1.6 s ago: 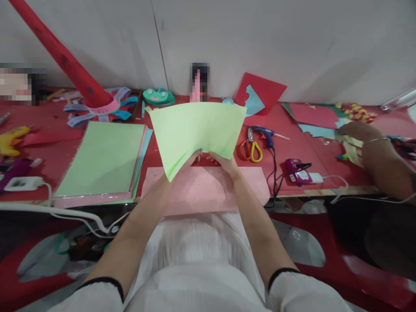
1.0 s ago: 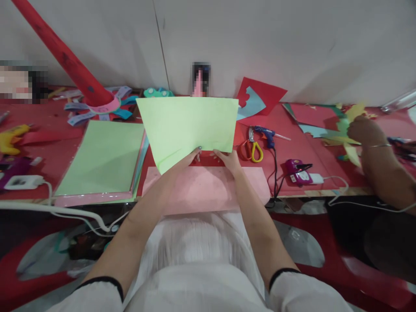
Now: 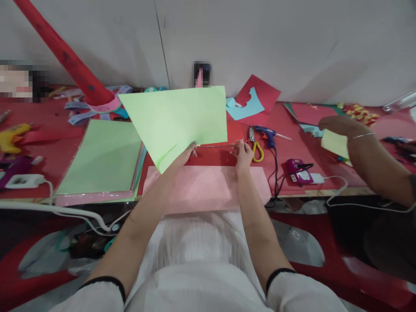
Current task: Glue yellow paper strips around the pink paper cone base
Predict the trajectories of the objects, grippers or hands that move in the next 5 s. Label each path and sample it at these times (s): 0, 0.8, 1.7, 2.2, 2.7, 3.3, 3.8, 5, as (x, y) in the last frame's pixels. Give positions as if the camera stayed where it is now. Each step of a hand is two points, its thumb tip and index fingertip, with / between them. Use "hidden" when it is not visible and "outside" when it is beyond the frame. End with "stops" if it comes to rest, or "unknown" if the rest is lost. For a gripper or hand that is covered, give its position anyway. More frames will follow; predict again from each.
light green paper sheet: (179, 120) (190, 116) (204, 115) (203, 120) (182, 128) (199, 138) (201, 128) (222, 106)
left hand: (196, 142)/(196, 155) (192, 135)/(188, 136) (196, 142)/(194, 139) (195, 141)/(195, 138) (191, 141)/(190, 133) (189, 143)/(187, 135) (192, 137)/(190, 134) (205, 150)/(203, 150)
right hand: (240, 139)/(234, 141) (212, 153)/(213, 148) (230, 141)/(227, 141) (220, 148)/(219, 147) unknown

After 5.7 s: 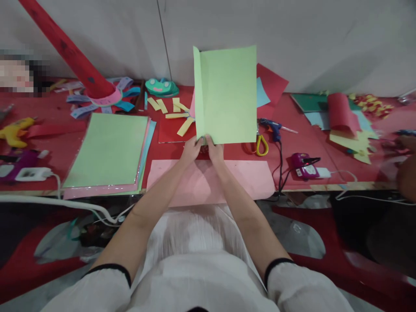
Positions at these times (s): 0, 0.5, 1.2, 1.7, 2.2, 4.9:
light green paper sheet: (226, 95) (225, 92) (228, 89) (227, 90) (223, 94) (220, 119)
left hand: (205, 136)/(202, 144) (206, 136)/(205, 142) (205, 135)/(204, 146) (204, 135)/(203, 145) (206, 136)/(205, 145) (202, 135)/(201, 130)

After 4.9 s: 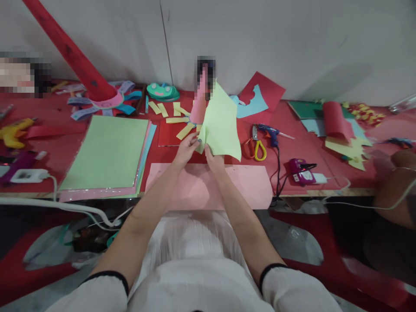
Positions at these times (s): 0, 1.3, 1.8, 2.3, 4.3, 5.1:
light green paper sheet: (220, 124) (208, 136) (198, 103) (195, 134) (212, 98) (224, 109)
left hand: (202, 139)/(201, 134) (191, 137)/(193, 128) (182, 127)/(191, 128) (188, 131)/(189, 134) (194, 135)/(195, 136) (203, 141)/(199, 146)
right hand: (204, 144)/(206, 139) (192, 151)/(192, 149) (204, 143)/(203, 143) (205, 142)/(208, 136) unknown

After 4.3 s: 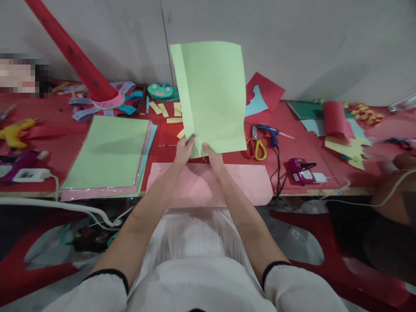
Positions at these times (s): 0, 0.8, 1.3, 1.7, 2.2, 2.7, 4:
light green paper sheet: (212, 98) (224, 109) (222, 110) (221, 111) (217, 115) (215, 115) (205, 110)
left hand: (194, 135)/(195, 136) (203, 141)/(199, 146) (203, 141)/(200, 146) (203, 141)/(201, 143) (197, 136)/(192, 143) (197, 135)/(194, 140) (189, 131)/(188, 138)

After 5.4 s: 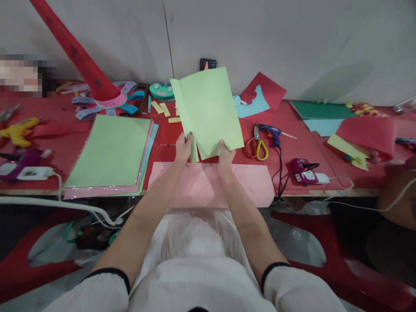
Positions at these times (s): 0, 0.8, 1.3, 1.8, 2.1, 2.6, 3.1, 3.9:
light green paper sheet: (209, 113) (203, 112) (196, 108) (199, 112) (200, 112) (202, 112) (202, 113) (198, 106)
left hand: (191, 132)/(193, 136) (189, 131)/(188, 131) (177, 128)/(180, 135) (182, 129)/(184, 135) stops

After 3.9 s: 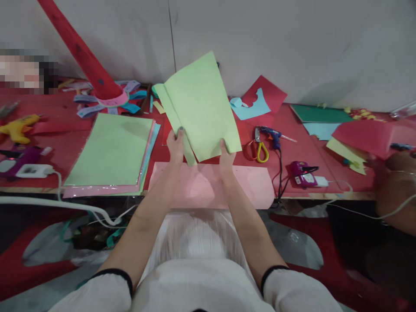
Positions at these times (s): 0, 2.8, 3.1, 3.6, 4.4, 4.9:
light green paper sheet: (200, 107) (213, 151) (215, 149) (214, 149) (214, 152) (215, 154)
left hand: (181, 127)/(182, 133) (192, 132)/(199, 137) (179, 126)/(194, 134) (181, 127)/(186, 138) (199, 145)/(195, 129) (193, 143)/(194, 140)
right hand: (222, 139)/(224, 136) (230, 139)/(232, 144) (235, 139)/(237, 144) (231, 139)/(232, 143) (230, 140)/(231, 144) (234, 140)/(233, 142)

